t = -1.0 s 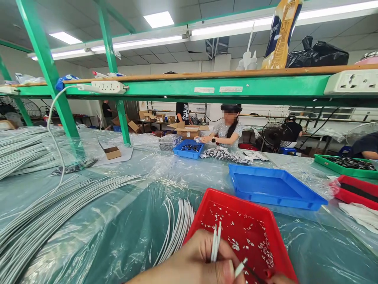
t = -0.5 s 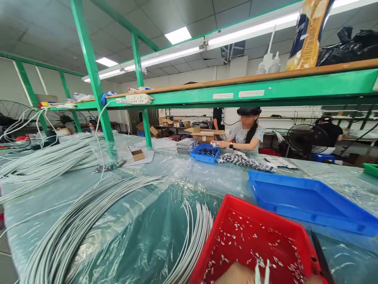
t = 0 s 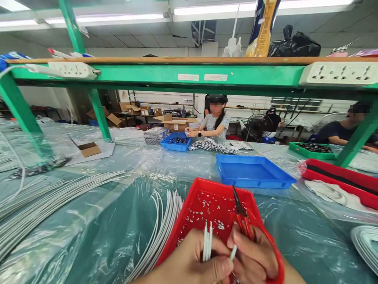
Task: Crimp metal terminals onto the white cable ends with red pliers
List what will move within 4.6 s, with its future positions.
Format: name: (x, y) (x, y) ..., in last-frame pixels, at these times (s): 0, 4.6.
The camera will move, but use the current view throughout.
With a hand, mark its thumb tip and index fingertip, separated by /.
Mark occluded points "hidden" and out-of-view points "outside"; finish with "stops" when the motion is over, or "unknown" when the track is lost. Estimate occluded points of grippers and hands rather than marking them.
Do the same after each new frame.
red-handled pliers: (244, 222) (247, 233)
right hand: (233, 229)/(234, 248) (227, 241)/(232, 259)

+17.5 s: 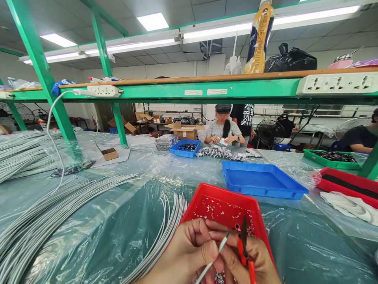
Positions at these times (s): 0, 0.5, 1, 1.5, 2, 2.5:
red-handled pliers: hidden hidden (241, 261) (241, 256) (228, 253) (239, 234)
small bunch of white cables: (215, 257) (222, 263) (220, 271) (219, 270) (214, 270) (218, 257)
left hand: (217, 244)/(213, 244) (222, 235)/(224, 245) (210, 254)/(210, 252) (215, 252)/(213, 255) (218, 257)/(204, 249) (219, 232)/(215, 245)

